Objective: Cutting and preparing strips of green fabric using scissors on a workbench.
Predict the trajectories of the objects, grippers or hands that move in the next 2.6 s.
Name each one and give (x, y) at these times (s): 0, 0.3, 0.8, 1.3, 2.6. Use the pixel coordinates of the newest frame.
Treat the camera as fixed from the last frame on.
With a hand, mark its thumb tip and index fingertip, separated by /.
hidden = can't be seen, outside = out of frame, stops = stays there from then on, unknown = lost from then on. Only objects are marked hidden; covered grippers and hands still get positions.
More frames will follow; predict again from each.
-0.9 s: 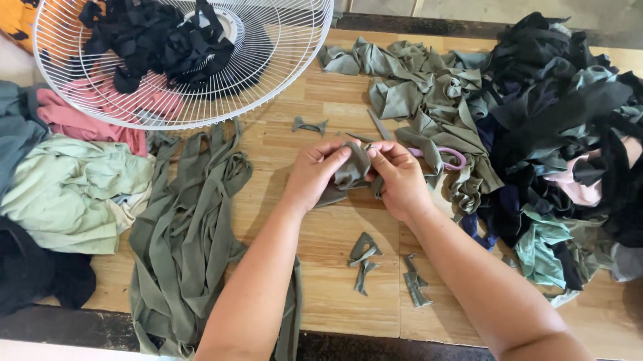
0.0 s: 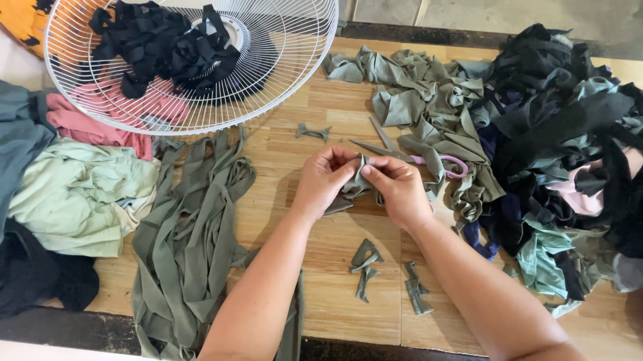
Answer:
left hand: (357, 161)/(355, 159) (358, 164)/(361, 157) (360, 164)/(361, 162) (346, 154)/(343, 152) (365, 166)/(364, 158)
right hand: (366, 172)/(361, 161) (378, 159)/(373, 158) (378, 160)/(376, 160) (379, 159)/(377, 159) (379, 158)/(379, 155)

